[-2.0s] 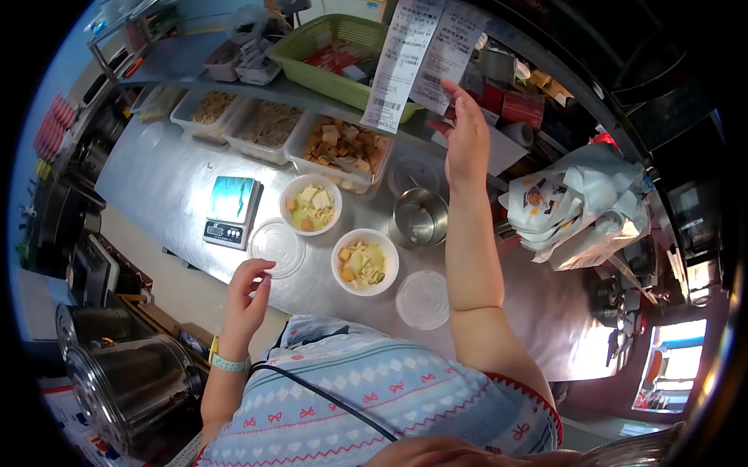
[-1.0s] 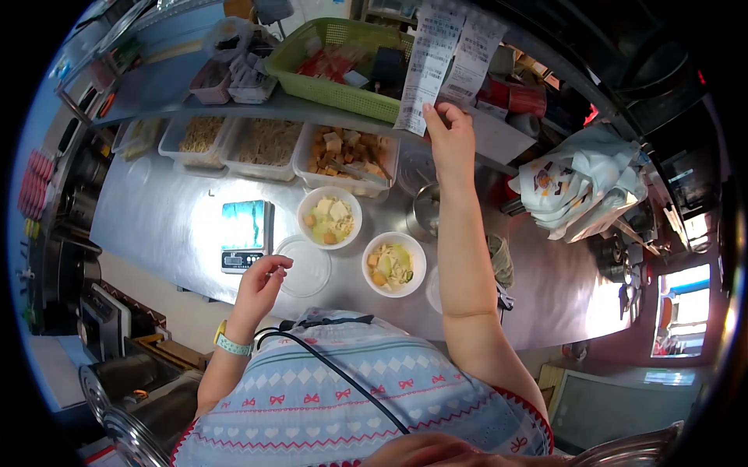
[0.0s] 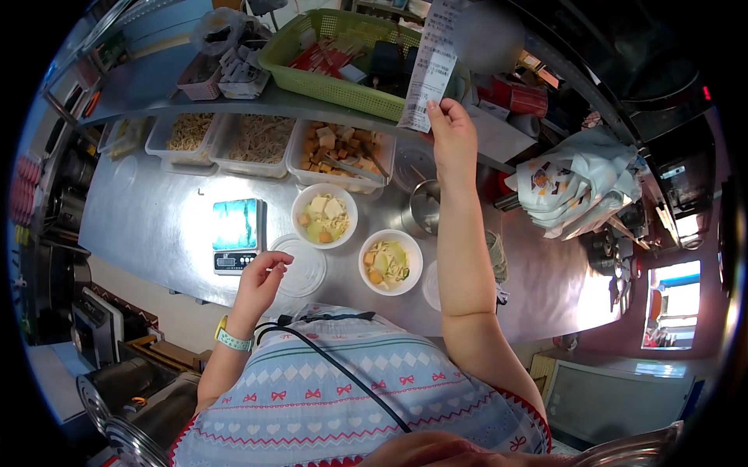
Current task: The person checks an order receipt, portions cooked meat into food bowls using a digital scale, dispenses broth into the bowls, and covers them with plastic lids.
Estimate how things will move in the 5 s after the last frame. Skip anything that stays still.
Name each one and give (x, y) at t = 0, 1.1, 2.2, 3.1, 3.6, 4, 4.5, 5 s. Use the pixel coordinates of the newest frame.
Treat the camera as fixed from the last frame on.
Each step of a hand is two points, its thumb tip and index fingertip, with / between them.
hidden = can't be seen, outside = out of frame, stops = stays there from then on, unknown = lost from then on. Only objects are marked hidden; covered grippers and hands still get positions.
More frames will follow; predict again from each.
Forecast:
stainless steel fridge door: hidden hidden hidden hidden hidden hidden (150, 266) (143, 297)
left hand: (282, 267)/(290, 261) (284, 269)/(291, 263) (260, 293)/(267, 288) (262, 298)/(267, 294) (262, 317)/(265, 310) (242, 341)/(230, 336) (175, 282)/(170, 278) (138, 317)/(131, 317)
right hand: (431, 104)/(425, 104) (423, 109)/(415, 107) (339, 157)/(336, 149) (344, 139)/(351, 138) (340, 230)/(341, 224) (343, 304)/(347, 307) (221, 315)/(221, 319) (170, 283)/(172, 284)

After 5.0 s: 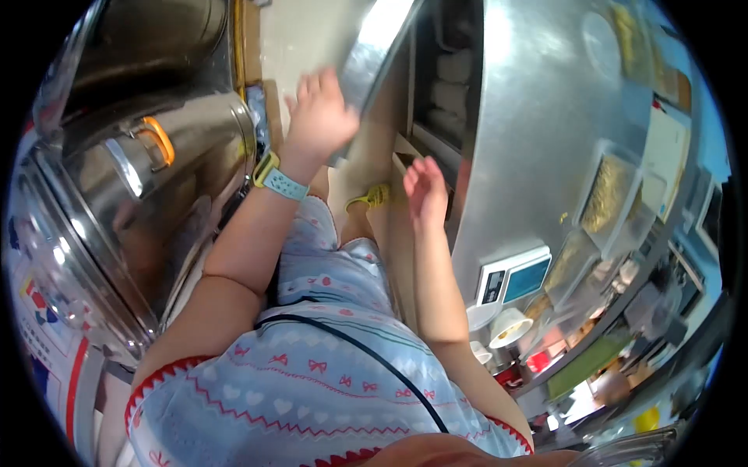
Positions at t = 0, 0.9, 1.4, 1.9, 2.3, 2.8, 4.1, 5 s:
white bowl of vegetables and tofu: (511, 328) (511, 328) (511, 328) (511, 328) (511, 328) (500, 329) (525, 299) (525, 299)
large steel basin of cooked meat: hidden (482, 90) (383, 82) (387, 170) (520, 147) (525, 122) (515, 125) (515, 125)
stainless steel fridge door: (372, 64) (282, 54) (282, 54) (282, 54) hidden hidden hidden hidden
left hand: (351, 110)/(333, 76) (438, 28)/(430, 25) (322, 70)/(324, 57) (305, 274)/(287, 244) (434, 165)/(422, 146) (445, 135)/(436, 107) outside (480, 410)/(485, 408)
right hand: (435, 168)/(429, 159) (457, 118)/(458, 117) (395, 157)/(406, 153) (456, 273)/(462, 246) (542, 285)/(538, 262) (485, 339)/(486, 331) (464, 319)/(476, 307) (467, 323)/(478, 306)

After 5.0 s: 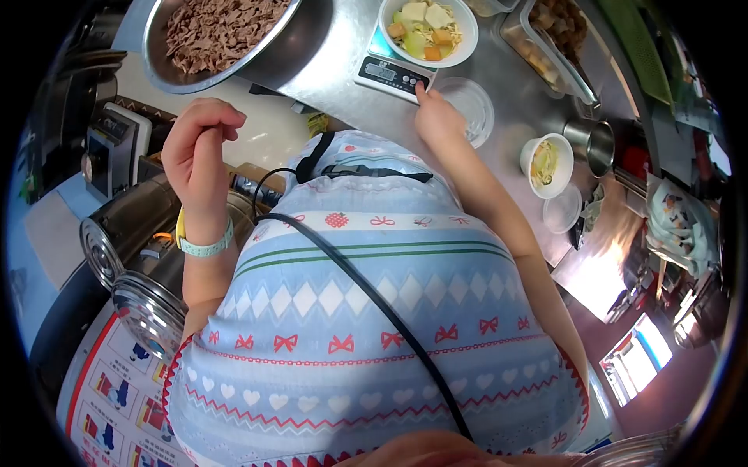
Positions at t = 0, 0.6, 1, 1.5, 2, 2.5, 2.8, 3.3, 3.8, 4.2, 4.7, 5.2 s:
handful of cooked meat slices: hidden hidden hidden (249, 27) outside (421, 18) stops
left hand: (216, 131)/(235, 120) (187, 102)/(195, 85) (157, 89)/(162, 77) (150, 76)/(157, 69) (171, 56)/(179, 50) (233, 46)/(245, 38) (255, 56)/(267, 49) (256, 69)/(266, 62) (244, 70)/(255, 64) (219, 69)/(228, 62) (202, 60)/(212, 54) (250, 39)/(262, 36)
right hand: (428, 108)/(422, 86) (346, 53)/(337, 46) (222, 39)/(199, 18) (232, 28)/(221, 26) outside (418, 18)/outside (488, 23)/(483, 8) (467, 17)/(465, 7) (425, 20)/(426, 10) outside outside (463, 70)/(454, 72)

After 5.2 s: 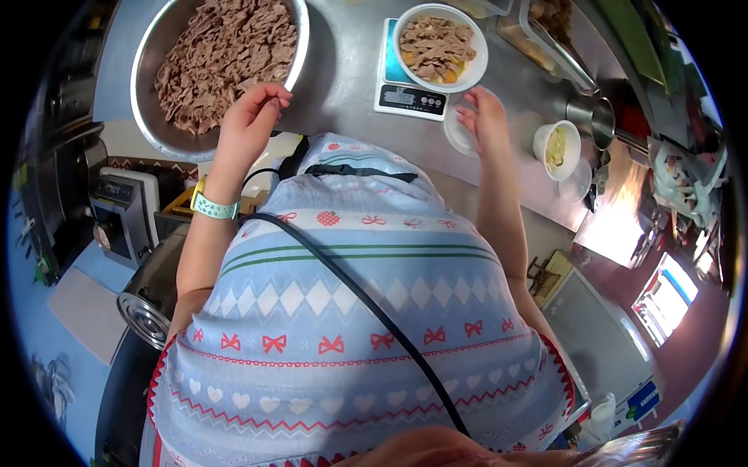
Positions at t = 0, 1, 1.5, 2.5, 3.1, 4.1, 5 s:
white bowl of vegetables and noodles: (557, 149) (563, 152) (525, 118) (426, 43) stops
left hand: (275, 103)/(287, 97) (360, 121)/(371, 118) (311, 122)/(323, 117) (244, 122)/(254, 116) (231, 128)/(242, 122) (190, 155)/(196, 145) (173, 156)/(180, 150)
right hand: (481, 91)/(471, 91) (550, 161)/(538, 151) (524, 156)/(520, 145) (438, 128)/(441, 109) (435, 132)/(440, 106) (224, 100)/(202, 74) (203, 93)/(195, 87)

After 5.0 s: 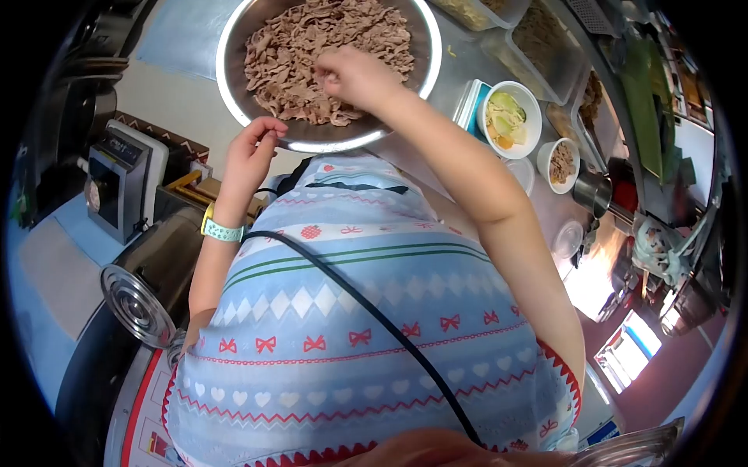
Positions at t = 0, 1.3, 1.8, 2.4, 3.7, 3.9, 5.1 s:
handful of cooked meat slices: (328, 79) (508, 119) stops
left hand: (274, 133)/(284, 129) (297, 137)/(307, 130) (292, 133)/(303, 128) (331, 124)/(340, 121) (312, 130)/(321, 127) (326, 130)/(335, 127) (353, 134)/(362, 131)
right hand: (331, 83)/(323, 72) (378, 88)/(356, 72) (380, 71)/(372, 60) (529, 125)/(530, 107) (459, 79)/(455, 76) (521, 108)/(518, 99) (516, 140)/(520, 127)

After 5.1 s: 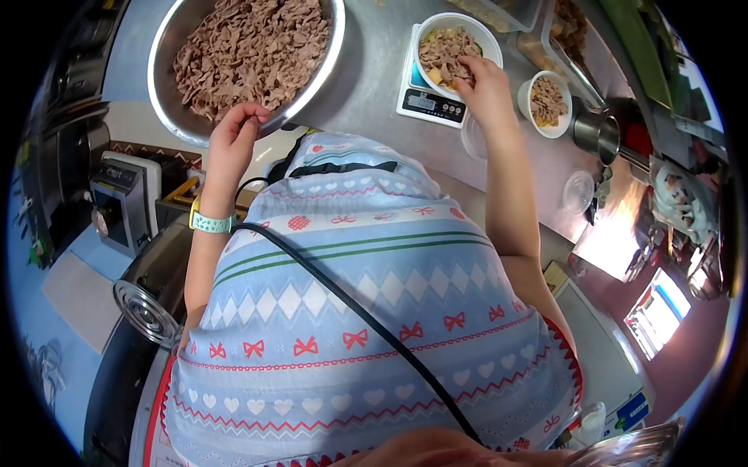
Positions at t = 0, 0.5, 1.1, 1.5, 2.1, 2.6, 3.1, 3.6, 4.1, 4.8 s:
right hand: (463, 77)/(465, 60) (480, 85)/(488, 75) (480, 65)/(485, 61) (470, 58)/(476, 51) (480, 53)/(486, 45) (473, 58)/(480, 48) (440, 48)/(450, 45) (483, 81)/(489, 70) (489, 68)/(491, 69) (503, 32)/(497, 30)

